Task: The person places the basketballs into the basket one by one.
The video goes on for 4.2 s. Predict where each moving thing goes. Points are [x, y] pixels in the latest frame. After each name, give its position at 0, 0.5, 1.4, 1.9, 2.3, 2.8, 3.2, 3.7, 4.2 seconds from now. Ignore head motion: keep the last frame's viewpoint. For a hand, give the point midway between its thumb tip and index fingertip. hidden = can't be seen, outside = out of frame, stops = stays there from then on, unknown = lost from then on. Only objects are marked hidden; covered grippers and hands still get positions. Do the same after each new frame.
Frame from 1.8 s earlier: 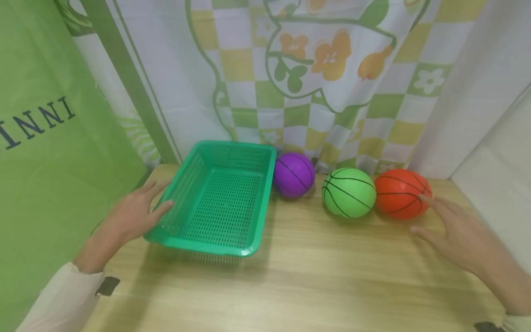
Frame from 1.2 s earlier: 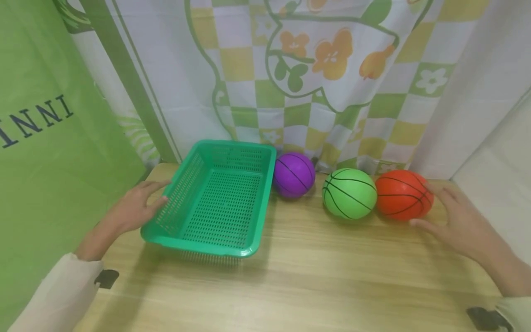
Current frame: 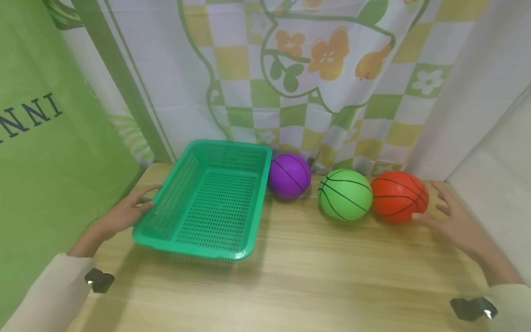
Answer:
red basketball: [399, 196] [400, 196] [407, 192] [419, 186] [411, 181] [388, 176] [373, 172] [330, 173] [278, 188]
right hand: [424, 195] [423, 192] [419, 187] [432, 180] [423, 175] [399, 171] [382, 167] [338, 169] [288, 183]

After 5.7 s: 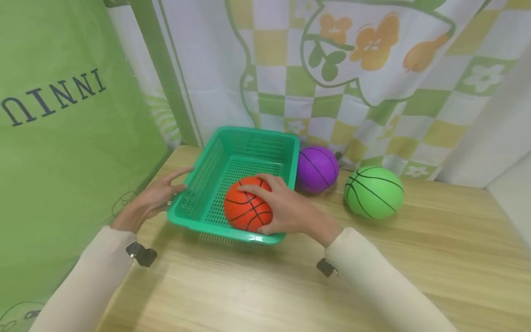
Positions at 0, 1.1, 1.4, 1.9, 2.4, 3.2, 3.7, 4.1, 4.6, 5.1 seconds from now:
right hand: [252, 210] [259, 200] [280, 193] [315, 188] [344, 182] [386, 181] [412, 182] [415, 188] [401, 190] [387, 187]

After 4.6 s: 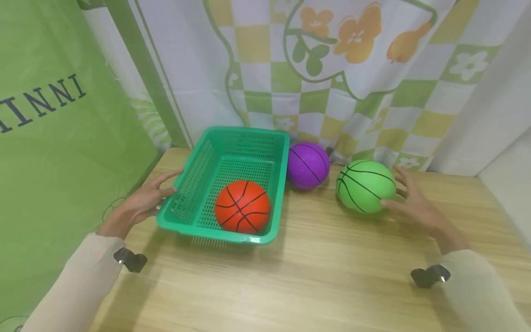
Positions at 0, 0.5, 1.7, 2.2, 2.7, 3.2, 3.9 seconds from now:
green basketball: [367, 186] [362, 185] [353, 172] [338, 161] [324, 154] [304, 147] [281, 146]
right hand: [392, 183] [377, 181] [365, 168] [349, 156] [334, 149] [314, 143] [291, 143]

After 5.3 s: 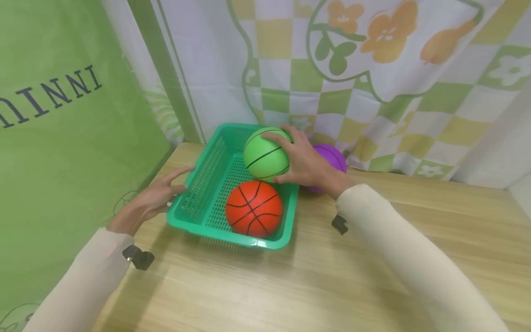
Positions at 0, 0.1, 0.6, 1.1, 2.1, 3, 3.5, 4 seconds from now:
green basketball: [269, 153] [269, 153] [268, 158] [267, 161] stops
right hand: [271, 159] [272, 158] [270, 155] [265, 154] [267, 157] [290, 158] [305, 160] [332, 168]

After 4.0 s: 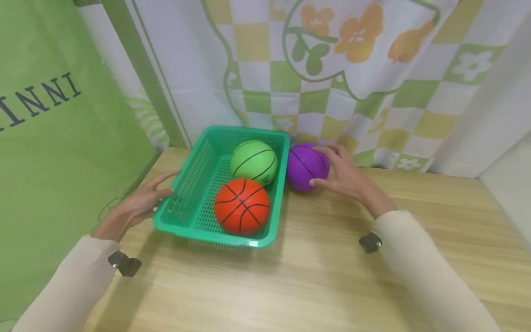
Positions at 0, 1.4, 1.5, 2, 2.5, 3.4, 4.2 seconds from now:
purple basketball: [308, 167] [307, 167] [307, 167] [305, 166] [310, 165] [318, 170] [317, 159]
right hand: [314, 165] [318, 162] [316, 162] [311, 162] [315, 161] [325, 164] [326, 154]

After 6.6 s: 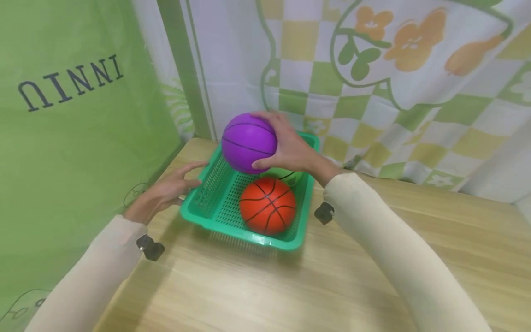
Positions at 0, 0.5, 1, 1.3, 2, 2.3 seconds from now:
purple basketball: [249, 144] [237, 150] [235, 160] [235, 161] stops
right hand: [255, 140] [242, 149] [236, 163] [237, 165] [234, 163] [233, 164]

